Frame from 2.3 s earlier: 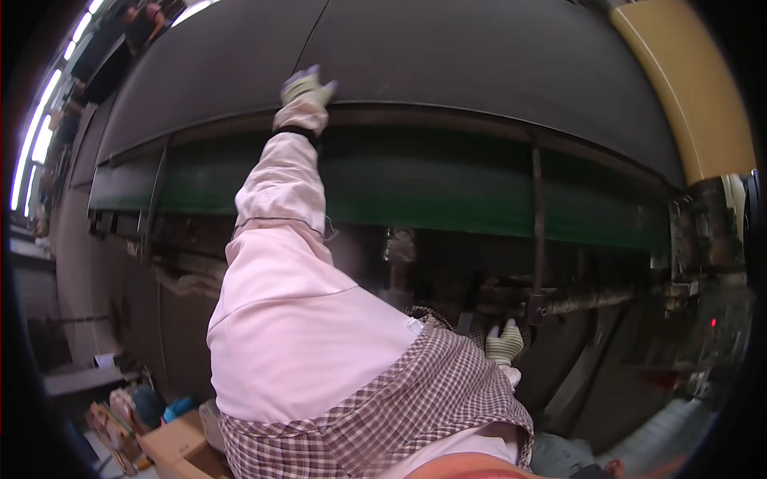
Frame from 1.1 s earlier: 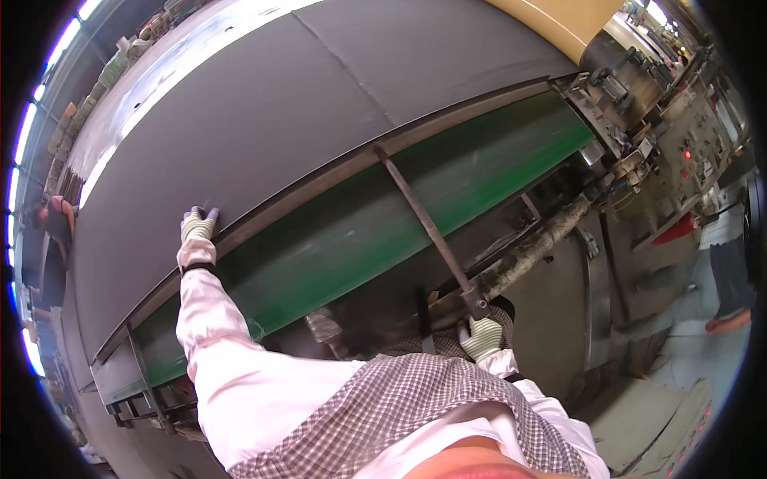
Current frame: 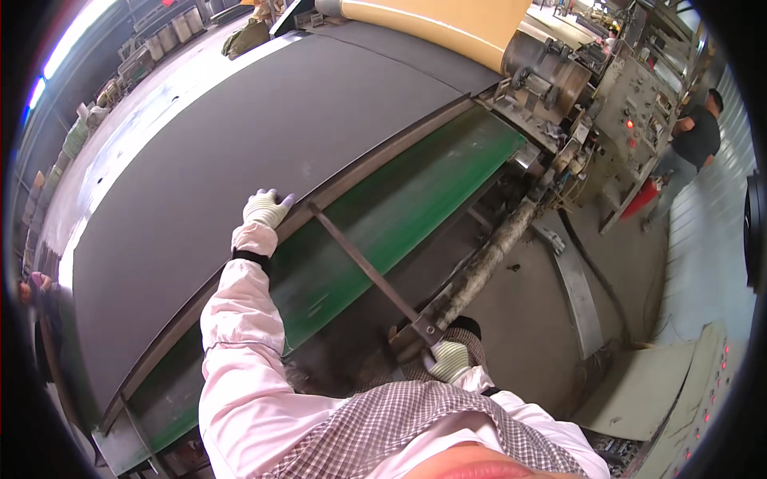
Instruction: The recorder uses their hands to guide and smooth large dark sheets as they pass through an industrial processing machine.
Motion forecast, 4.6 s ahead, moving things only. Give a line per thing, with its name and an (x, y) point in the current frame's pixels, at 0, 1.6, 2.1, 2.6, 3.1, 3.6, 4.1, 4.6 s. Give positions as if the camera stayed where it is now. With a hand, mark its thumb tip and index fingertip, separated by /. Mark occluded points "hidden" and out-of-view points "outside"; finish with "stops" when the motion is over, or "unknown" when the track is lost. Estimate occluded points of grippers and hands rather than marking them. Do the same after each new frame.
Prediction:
large dark sheet: (258, 144) (257, 168) (257, 168) (257, 168) (257, 168) (257, 168) (257, 168) hidden
large dark sheet: hidden hidden hidden (119, 278) (180, 205) (229, 153) (286, 125) (319, 98)

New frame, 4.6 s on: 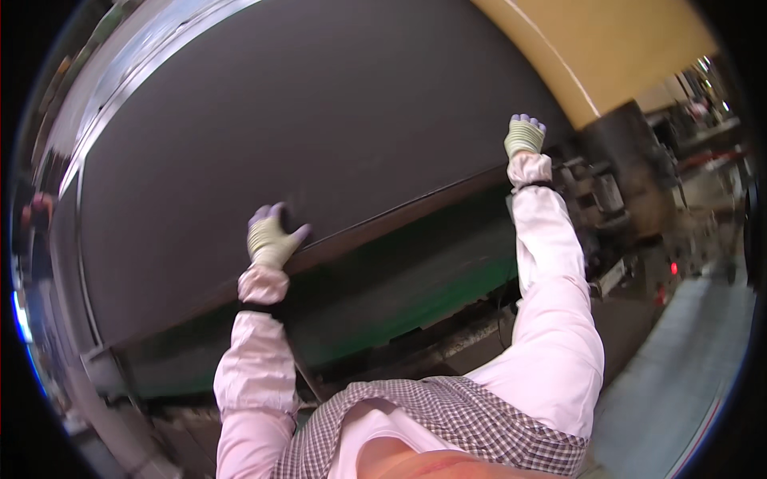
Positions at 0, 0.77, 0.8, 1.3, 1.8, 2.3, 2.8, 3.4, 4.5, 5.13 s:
large dark sheet: (306, 120) (206, 185) (197, 191) (232, 144) (130, 210) (130, 210) (130, 210) (130, 210) hidden hidden
large dark sheet: hidden hidden hidden hidden (77, 324) (91, 278) (105, 241) (248, 113) (121, 224) (68, 318)
large dark sheet: hidden hidden hidden hidden hidden hidden hidden hidden (52, 305) (91, 294)
left hand: (306, 230)/(284, 207) (326, 462)/(333, 445) (330, 457)/(338, 442) (183, 333)/(170, 321) (222, 263)/(193, 255) (177, 280)/(163, 278) (183, 279)/(166, 271) (273, 243)/(249, 233) (304, 242)/(287, 221) (148, 282)/(130, 279)
right hand: (515, 133)/(518, 125) (386, 168)/(379, 151) (365, 173)/(357, 155) (399, 183)/(396, 156) (262, 220)/(249, 198) (316, 219)/(302, 186) (406, 174)/(392, 141) (499, 139)/(497, 126) (380, 259)/(371, 241) (281, 287)/(264, 275)

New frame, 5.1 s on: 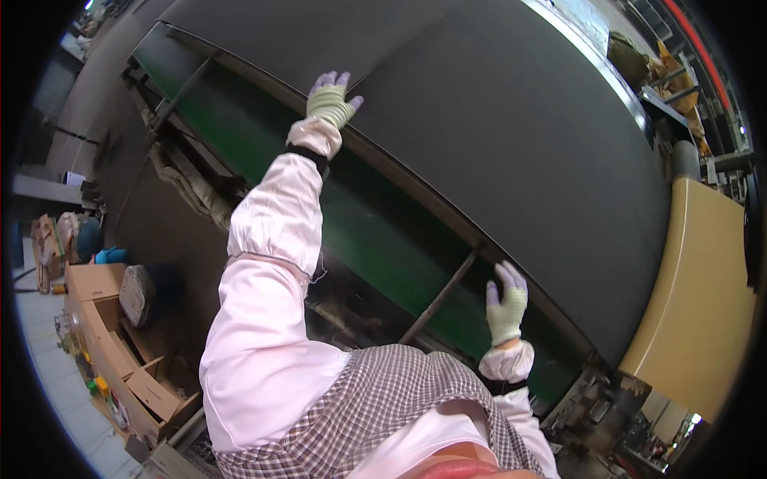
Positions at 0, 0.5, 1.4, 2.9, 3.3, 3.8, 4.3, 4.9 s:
large dark sheet: (318, 30) (391, 47) (492, 98) (544, 143) (523, 124) (541, 121) (552, 135) (552, 135)
large dark sheet: hidden hidden hidden outside outside outside (325, 21) (403, 19)
left hand: (360, 103)/(347, 75) (417, 135)/(400, 111) (362, 130)/(352, 110) (519, 211)/(509, 192) (477, 201)/(461, 185) (337, 85)/(325, 59) (386, 126)/(373, 99) (363, 106)/(348, 101)
right hand: (493, 283)/(499, 267) (433, 172)/(444, 149) (524, 278)/(552, 262) (527, 254)/(531, 247) (543, 249)/(547, 247) (524, 248)/(534, 243) (417, 136)/(424, 118) (469, 208)/(488, 184)

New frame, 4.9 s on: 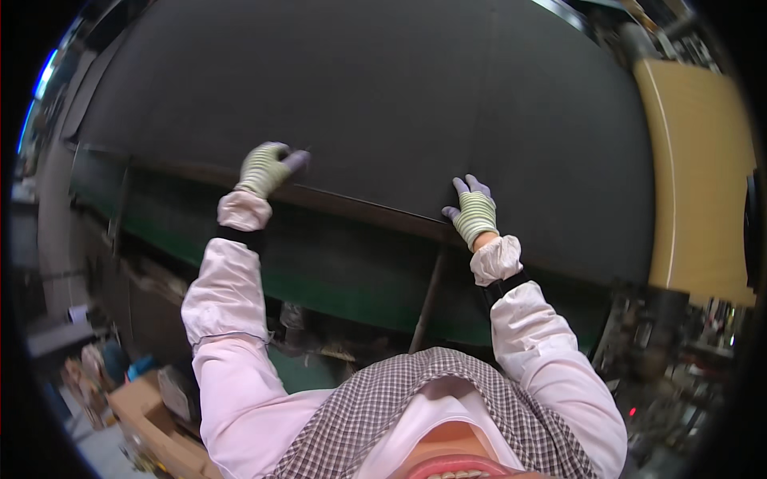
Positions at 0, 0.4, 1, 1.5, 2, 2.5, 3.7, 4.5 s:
large dark sheet: (294, 84) (405, 83) (472, 119) (489, 130) (481, 104) (459, 87) (542, 123) (542, 123)
large dark sheet: hidden hidden hidden (81, 145) (81, 145) (81, 145) (256, 91) (446, 94)
left hand: (304, 159)/(288, 157) (292, 163)/(275, 157) (352, 176)/(332, 155) (475, 204)/(449, 182) (511, 281)/(513, 251) (352, 280)/(332, 256) (274, 143)/(254, 126) (359, 178)/(339, 153)
right hand: (447, 213)/(458, 181) (515, 239)/(533, 211) (583, 255)/(595, 232) (607, 244)/(615, 229) (525, 217)/(529, 210) (537, 214)/(546, 201) (406, 198)/(416, 168) (539, 238)/(549, 215)

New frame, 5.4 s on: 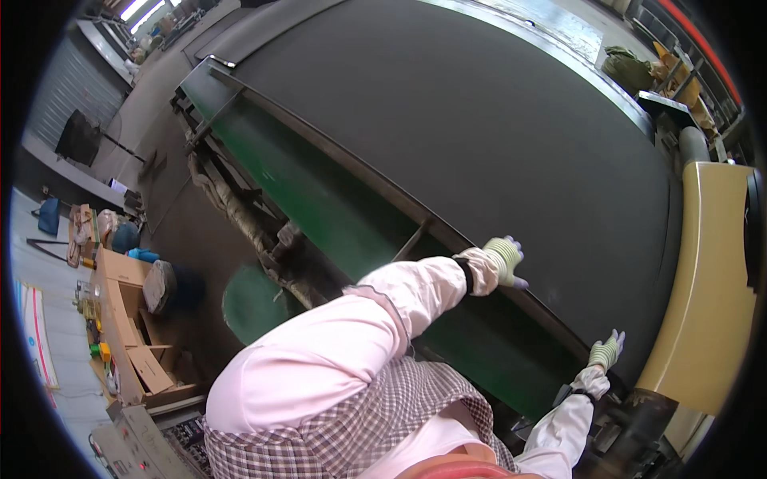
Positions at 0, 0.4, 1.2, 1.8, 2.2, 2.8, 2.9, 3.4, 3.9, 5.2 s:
large dark sheet: (491, 138) (502, 145) (382, 90) (382, 90) (382, 90) (382, 90) (382, 90) (382, 90) hidden hidden
large dark sheet: (258, 26) (258, 26) (258, 26) (286, 66) (305, 77) (338, 69) (343, 71) (420, 112) (447, 119) (406, 113)
left hand: (523, 286)/(514, 258) (530, 323)/(538, 293) (335, 168)/(327, 144) (365, 148)/(350, 125) (408, 176)/(407, 171) (335, 129)/(333, 123) (324, 131)/(319, 118) (359, 166)/(353, 148) (427, 216)/(421, 196) (326, 128)/(324, 110)
right hand: (600, 344)/(613, 331) (559, 344)/(574, 329) (462, 268)/(470, 244) (398, 170)/(399, 147) (415, 175)/(431, 160) (473, 230)/(490, 214) (482, 240)/(499, 223) (532, 279)/(546, 264) (582, 308)/(587, 305) (438, 199)/(452, 190)

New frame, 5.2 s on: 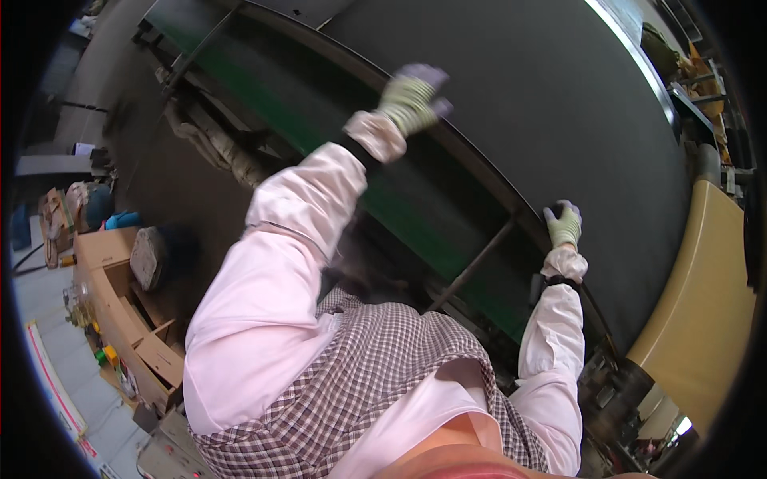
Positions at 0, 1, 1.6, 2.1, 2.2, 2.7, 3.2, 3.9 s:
large dark sheet: (551, 120) (602, 171) (602, 171) (602, 171) (602, 171) hidden hidden hidden
large dark sheet: (300, 10) (389, 16) outside outside outside outside outside outside
left hand: (447, 106)/(445, 77) (376, 65)/(363, 42) (304, 34)/(296, 28) (279, 18)/(274, 8) (280, 14)/(276, 0) (319, 12)/outside (363, 10)/outside outside
right hand: (547, 213)/(559, 205) (490, 171)/(510, 154) (508, 207)/(527, 191) (542, 229)/(557, 213) (540, 213)/(552, 203) (487, 118)/(508, 93) (414, 142)/(437, 110) (354, 77)/(366, 45)

